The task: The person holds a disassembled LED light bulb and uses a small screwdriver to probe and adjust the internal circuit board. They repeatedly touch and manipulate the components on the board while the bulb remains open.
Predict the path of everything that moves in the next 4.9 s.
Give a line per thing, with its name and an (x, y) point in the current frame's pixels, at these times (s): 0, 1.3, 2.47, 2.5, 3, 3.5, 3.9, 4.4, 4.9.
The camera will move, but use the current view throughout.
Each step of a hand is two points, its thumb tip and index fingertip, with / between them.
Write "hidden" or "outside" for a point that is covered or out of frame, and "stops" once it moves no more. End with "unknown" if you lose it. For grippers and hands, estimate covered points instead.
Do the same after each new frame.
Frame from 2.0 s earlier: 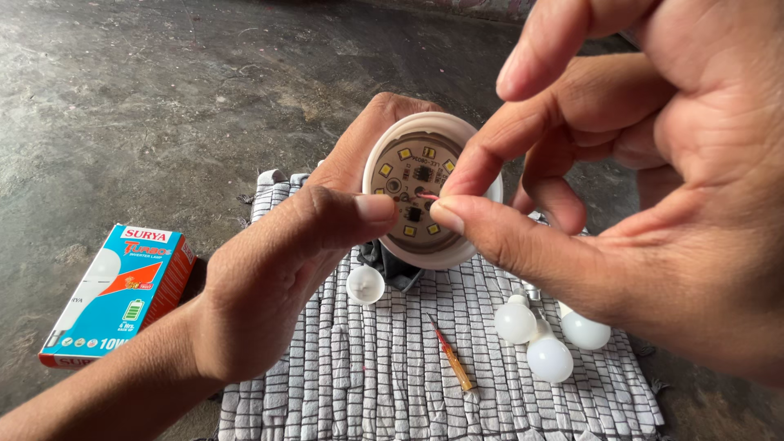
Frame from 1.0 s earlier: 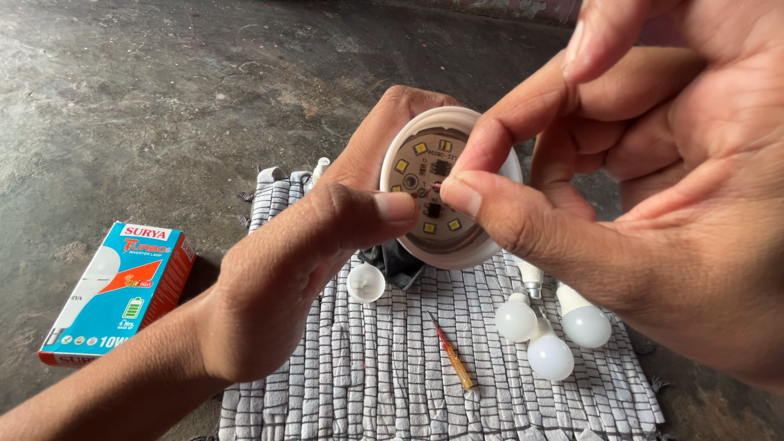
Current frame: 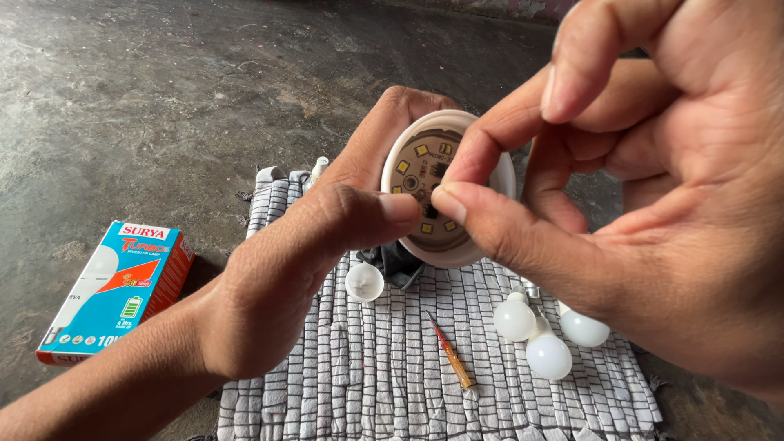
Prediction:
open white LED bulb with circuit board: (446, 189) (445, 184) (442, 182) (443, 182) (444, 181) (445, 178) (446, 178) (441, 171) (442, 178)
left hand: (428, 196)/(481, 127) (438, 180)/(484, 114) (430, 186)/(478, 113) (429, 185)/(478, 113) (428, 185)/(479, 115) (430, 186)/(481, 115) (429, 185)/(482, 114) (422, 197)/(478, 127) (419, 201)/(482, 111)
right hand: (481, 188)/(552, 80) (474, 187)/(548, 89) (467, 185)/(560, 107) (469, 181)/(564, 104) (473, 176)/(567, 107) (470, 183)/(564, 121) (468, 176)/(575, 112) (464, 193)/(556, 123) (474, 171)/(563, 118)

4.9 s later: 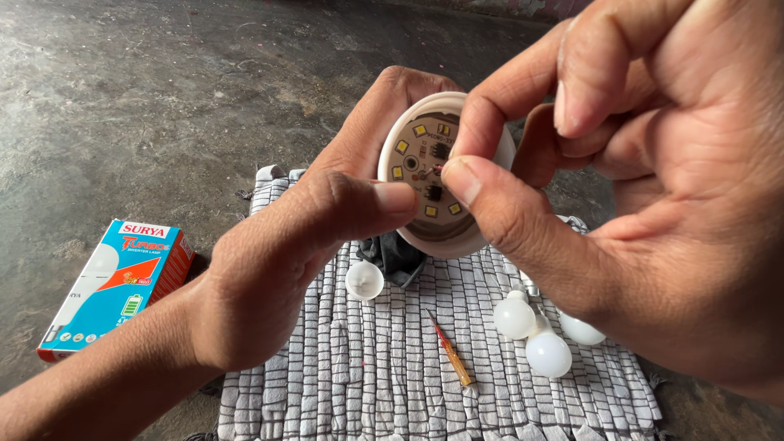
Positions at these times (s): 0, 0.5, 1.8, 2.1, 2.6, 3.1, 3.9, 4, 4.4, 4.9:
left hand: (420, 196)/(482, 110) (431, 179)/(484, 111) (417, 199)/(474, 136) (413, 198)/(473, 132) (412, 204)/(472, 136) (417, 192)/(472, 141) (415, 201)/(467, 137) (412, 200)/(469, 131) (429, 191)/(475, 113) (417, 196)/(467, 128)
right hand: (474, 169)/(561, 115) (467, 173)/(551, 109) (471, 182)/(545, 97) (472, 184)/(553, 104) (470, 182)/(550, 97) (469, 184)/(549, 100) (456, 188)/(540, 106) (450, 190)/(537, 104) (455, 197)/(539, 120) (471, 168)/(554, 101)

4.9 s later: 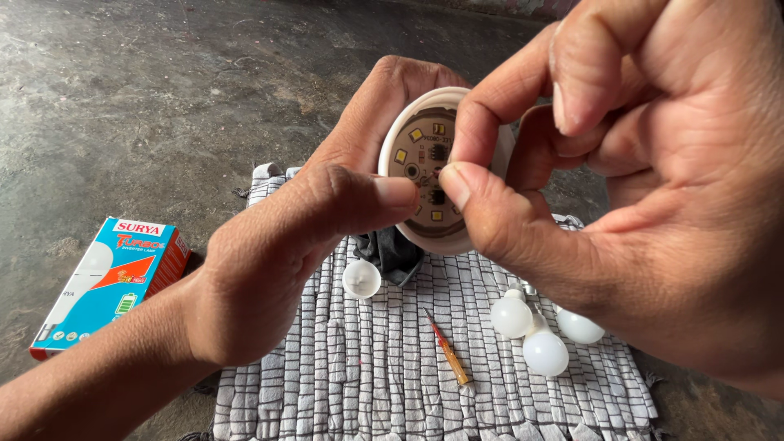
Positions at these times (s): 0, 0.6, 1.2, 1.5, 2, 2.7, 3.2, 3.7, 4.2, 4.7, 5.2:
open white LED bulb with circuit board: (442, 170) (446, 169) (442, 168) (440, 167) (436, 162) (423, 170) (425, 179) (419, 167) (428, 173) (450, 166) (461, 154)
left hand: (419, 190)/(470, 123) (423, 173)/(479, 104) (421, 170)/(478, 111) (425, 175)/(481, 96) (407, 180)/(466, 105) (402, 194)/(458, 102) (405, 205)/(438, 124) (429, 201)/(427, 143) (453, 226)/(441, 153) (487, 237)/(470, 123) (492, 245)/(461, 112)
right hand: (473, 164)/(560, 95) (470, 165)/(549, 85) (468, 177)/(539, 95) (456, 180)/(526, 106) (445, 193)/(516, 127) (462, 147)/(464, 117) (460, 149)/(457, 146) (454, 148)/(444, 145) (449, 147)/(450, 124) (490, 142)/(484, 129) (487, 152)/(472, 109)

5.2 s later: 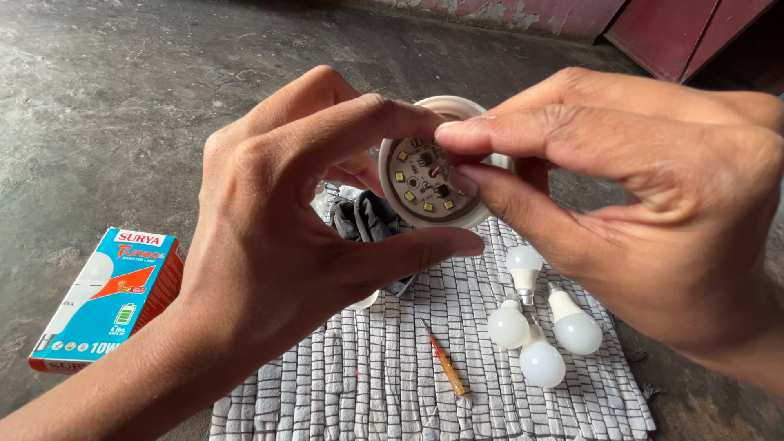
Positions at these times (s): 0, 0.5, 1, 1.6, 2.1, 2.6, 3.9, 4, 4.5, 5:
left hand: (471, 248)/(439, 128) (469, 245)/(427, 153) (472, 239)/(431, 124) (473, 244)/(430, 162) (469, 240)/(421, 150) (465, 231)/(412, 152) (469, 230)/(417, 160) (468, 232)/(417, 161) (467, 240)/(411, 162) (461, 246)/(407, 173)
right hand: (465, 163)/(449, 125) (474, 178)/(476, 155) (470, 176)/(483, 139) (481, 193)/(458, 163) (472, 178)/(444, 142) (484, 166)/(465, 149) (475, 189)/(463, 168) (478, 190)/(462, 168) (473, 186)/(462, 162) (493, 198)/(462, 175)

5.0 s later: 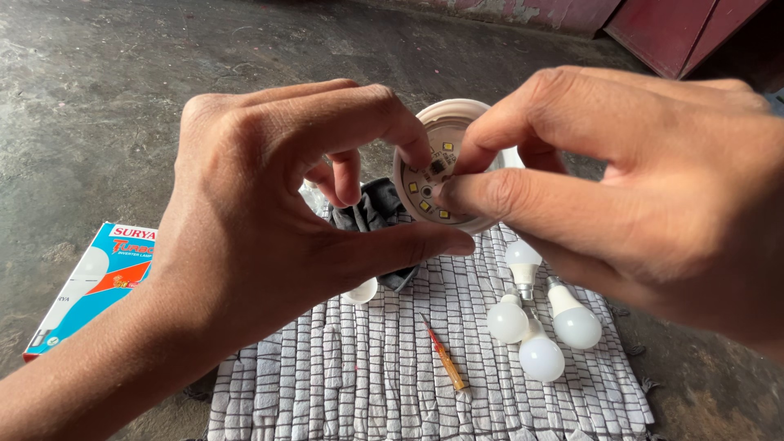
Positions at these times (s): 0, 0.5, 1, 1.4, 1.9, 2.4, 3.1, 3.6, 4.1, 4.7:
open white LED bulb with circuit board: (454, 168) (457, 175) (449, 167) (451, 167) (451, 177) (451, 201) (463, 187) (463, 222) stops
left hand: (464, 244)/(409, 169) (458, 253)/(422, 170) (455, 244)/(430, 171) (453, 244)/(432, 175) (451, 250)/(429, 188) (432, 279)/(422, 213) (429, 271)/(446, 70) (407, 298)/(451, 118) (400, 293)/(452, 128) (410, 294)/(454, 143)
right hand: (496, 195)/(465, 171) (495, 188)/(472, 147) (486, 194)/(458, 157) (477, 197)/(461, 165) (477, 199)/(455, 172) (491, 228)/(450, 216) (482, 217)/(486, 167) (475, 243)/(463, 201) (482, 233)/(463, 188) (487, 237)/(444, 205)

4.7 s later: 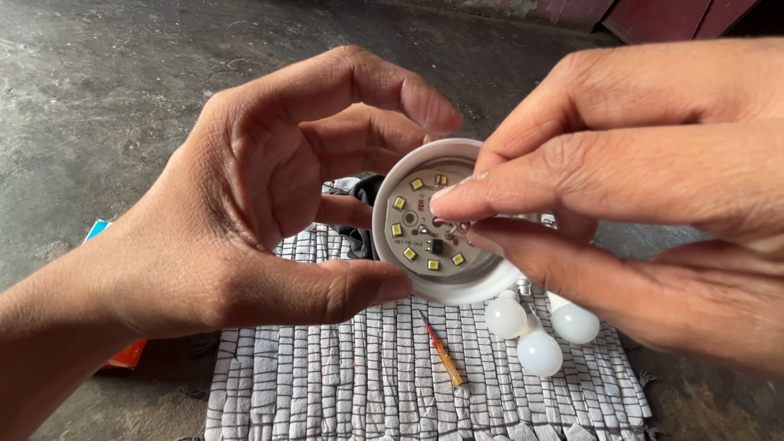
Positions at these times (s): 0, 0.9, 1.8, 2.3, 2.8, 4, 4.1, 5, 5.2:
open white LED bulb with circuit board: (453, 220) (450, 214) (454, 215) (458, 229) (448, 229) (438, 220) (438, 229) (438, 189) (432, 183)
left hand: (403, 294)/(449, 135) (406, 287)/(440, 137) (414, 288)/(450, 128) (414, 303)/(463, 157) (404, 299)/(448, 167) (400, 293)/(435, 153) (401, 299)/(435, 151) (407, 265)/(402, 105) (408, 266)/(407, 118)
right hand: (485, 233)/(440, 201) (484, 246)/(477, 196) (453, 200)/(452, 82) (442, 219)/(432, 134) (486, 204)/(445, 123) (471, 254)/(438, 208) (469, 253)/(440, 211) (477, 203)/(456, 158) (473, 190)/(456, 160)

